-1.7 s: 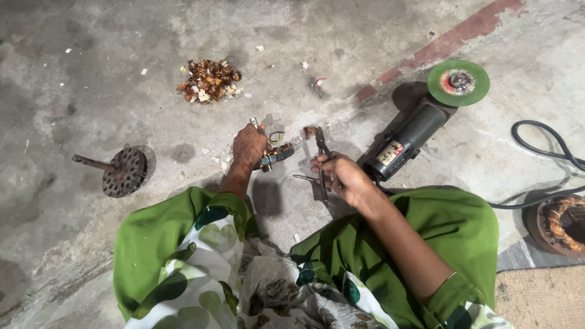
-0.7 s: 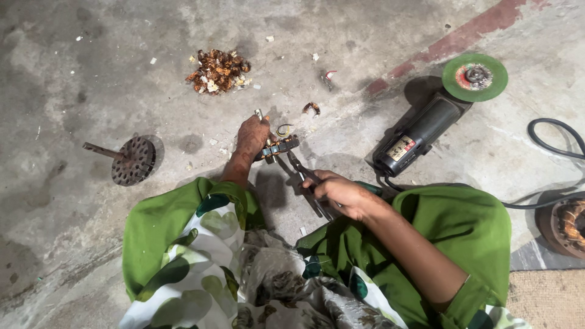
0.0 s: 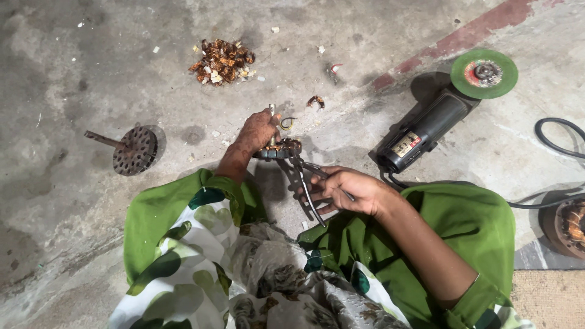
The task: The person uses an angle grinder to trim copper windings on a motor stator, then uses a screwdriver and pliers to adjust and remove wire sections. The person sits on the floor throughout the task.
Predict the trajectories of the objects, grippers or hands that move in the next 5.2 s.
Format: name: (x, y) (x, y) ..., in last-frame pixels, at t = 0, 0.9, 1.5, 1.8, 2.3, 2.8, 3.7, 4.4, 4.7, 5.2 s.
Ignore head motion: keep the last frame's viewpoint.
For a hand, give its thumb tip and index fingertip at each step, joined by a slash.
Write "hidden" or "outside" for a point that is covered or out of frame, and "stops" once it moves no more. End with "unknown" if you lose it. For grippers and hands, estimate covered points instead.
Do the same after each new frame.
dark metal pliers: (305, 177) (300, 190) (303, 191) (304, 188) (320, 183) (301, 196) (304, 190) (296, 195) (306, 193) (302, 192)
left hand: (283, 113)/(277, 119) (290, 123)/(282, 121) (294, 129)/(283, 120) (296, 134)/(287, 123) (281, 131)/(272, 128) (280, 128)/(271, 126) (305, 136)/(301, 120) (292, 146)/(278, 122) (285, 139)/(270, 125) (281, 130)/(265, 120)
right hand: (322, 191)/(313, 182) (319, 195)/(292, 190) (308, 185)/(292, 185) (305, 183)/(296, 186) (321, 185)/(308, 181) (318, 209)/(291, 194) (323, 203)/(295, 188) (300, 206)/(298, 192) (309, 199)/(302, 185) (322, 210)/(296, 187)

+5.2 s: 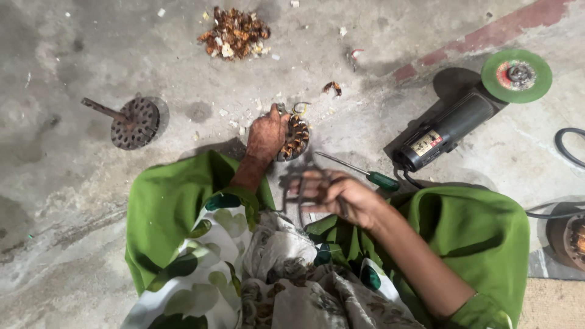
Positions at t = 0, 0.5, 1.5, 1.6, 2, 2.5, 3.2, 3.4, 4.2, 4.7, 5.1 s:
small motor stator with shaft and copper windings: (288, 136) (289, 135) (289, 134) (289, 135) (289, 135) (286, 135) (285, 135) (286, 135) (292, 121) (298, 123) (296, 125)
dark metal pliers: (309, 181) (296, 183) (300, 186) (302, 185) (304, 186) (309, 185) (302, 181) (302, 183) (316, 176) (320, 167) (321, 167)
left hand: (289, 113)/(273, 101) (290, 114)/(274, 100) (284, 112)/(271, 101) (285, 112)/(271, 101) (293, 115)/(276, 103) (294, 115)/(277, 104) (291, 116)/(275, 104) (293, 117)/(278, 105) (278, 91)/(276, 98) (300, 86)/(289, 98) (301, 87)/(291, 98)
right hand: (329, 201)/(303, 175) (314, 206)/(286, 183) (305, 179)/(292, 180) (306, 175)/(299, 179) (305, 173)/(305, 180) (303, 182)/(302, 186) (306, 170)/(295, 173) (305, 169)/(304, 175) (317, 189)/(309, 176) (321, 178)/(306, 163) (323, 172)/(309, 162)

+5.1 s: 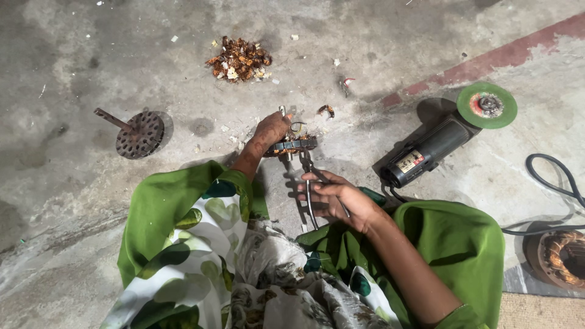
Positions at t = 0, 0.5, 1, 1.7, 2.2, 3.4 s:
dark metal pliers: (314, 183) (317, 183) (313, 188) (309, 194) (311, 190) (319, 173)
right hand: (316, 188)/(302, 178) (323, 188)/(313, 182) (320, 198)/(305, 186) (309, 197)/(293, 187) (317, 194)/(302, 190) (324, 185)/(330, 175)

